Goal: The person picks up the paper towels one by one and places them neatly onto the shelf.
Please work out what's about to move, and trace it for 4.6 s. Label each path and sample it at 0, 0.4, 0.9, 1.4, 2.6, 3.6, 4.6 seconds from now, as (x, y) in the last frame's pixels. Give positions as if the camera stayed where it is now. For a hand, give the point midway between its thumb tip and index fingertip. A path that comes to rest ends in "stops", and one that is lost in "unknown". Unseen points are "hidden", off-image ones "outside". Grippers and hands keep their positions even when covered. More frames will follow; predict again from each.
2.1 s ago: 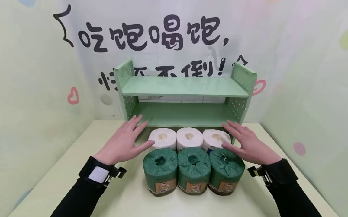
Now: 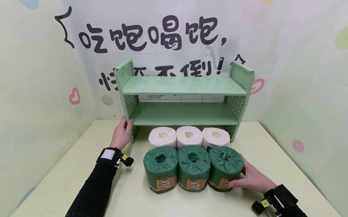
green-wrapped paper roll: (225, 168) (225, 168) (225, 168) (225, 169) (234, 165) (237, 140) (225, 120)
right hand: (225, 165) (223, 164) (223, 164) (223, 164) (234, 160) (236, 137) (223, 117)

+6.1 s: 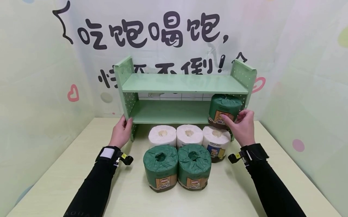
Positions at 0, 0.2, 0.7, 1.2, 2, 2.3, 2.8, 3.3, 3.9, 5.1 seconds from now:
green-wrapped paper roll: (225, 111) (225, 111) (225, 110) (221, 107) stops
right hand: (226, 115) (225, 117) (222, 117) (219, 115) (218, 116) (218, 116) (219, 115) (216, 128) (208, 149) (194, 165)

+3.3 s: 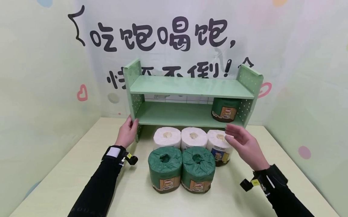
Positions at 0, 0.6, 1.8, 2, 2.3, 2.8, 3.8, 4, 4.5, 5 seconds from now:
green-wrapped paper roll: (198, 169) (198, 169) (198, 169) (198, 169) (198, 169) (199, 169) (200, 170) (201, 169) (202, 168) (204, 165)
right hand: (221, 132) (212, 151) (198, 167) (197, 167) (197, 167) (196, 167) (199, 166) (200, 165) (201, 164) (203, 162)

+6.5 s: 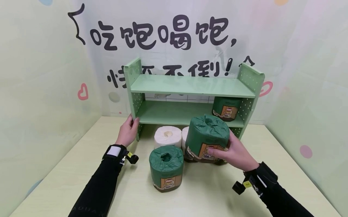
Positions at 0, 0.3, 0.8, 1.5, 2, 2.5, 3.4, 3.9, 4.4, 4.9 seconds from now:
green-wrapped paper roll: (207, 139) (207, 131) (205, 122) (202, 116) (201, 113) (200, 110) stops
right hand: (205, 137) (205, 130) (203, 120) (203, 115) (202, 112) (202, 110) (200, 107) (199, 106) (202, 107) (204, 108)

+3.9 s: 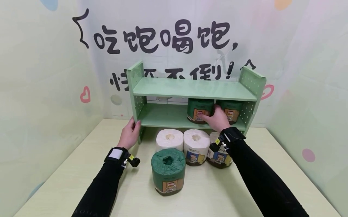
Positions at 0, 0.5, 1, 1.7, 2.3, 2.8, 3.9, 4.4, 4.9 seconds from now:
right hand: (201, 109) (204, 110) (205, 111) (194, 127) (180, 155) (173, 165) (170, 167) stops

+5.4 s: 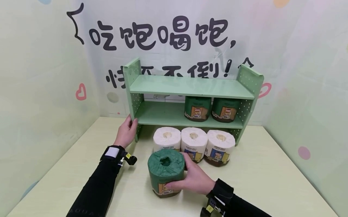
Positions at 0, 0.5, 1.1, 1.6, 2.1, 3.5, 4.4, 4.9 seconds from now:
green-wrapped paper roll: (166, 173) (167, 172) (165, 172) (167, 167) (167, 154) (168, 122) (166, 114) (164, 110)
right hand: (165, 168) (166, 166) (166, 167) (167, 160) (166, 149) (168, 117) (168, 109) (166, 106)

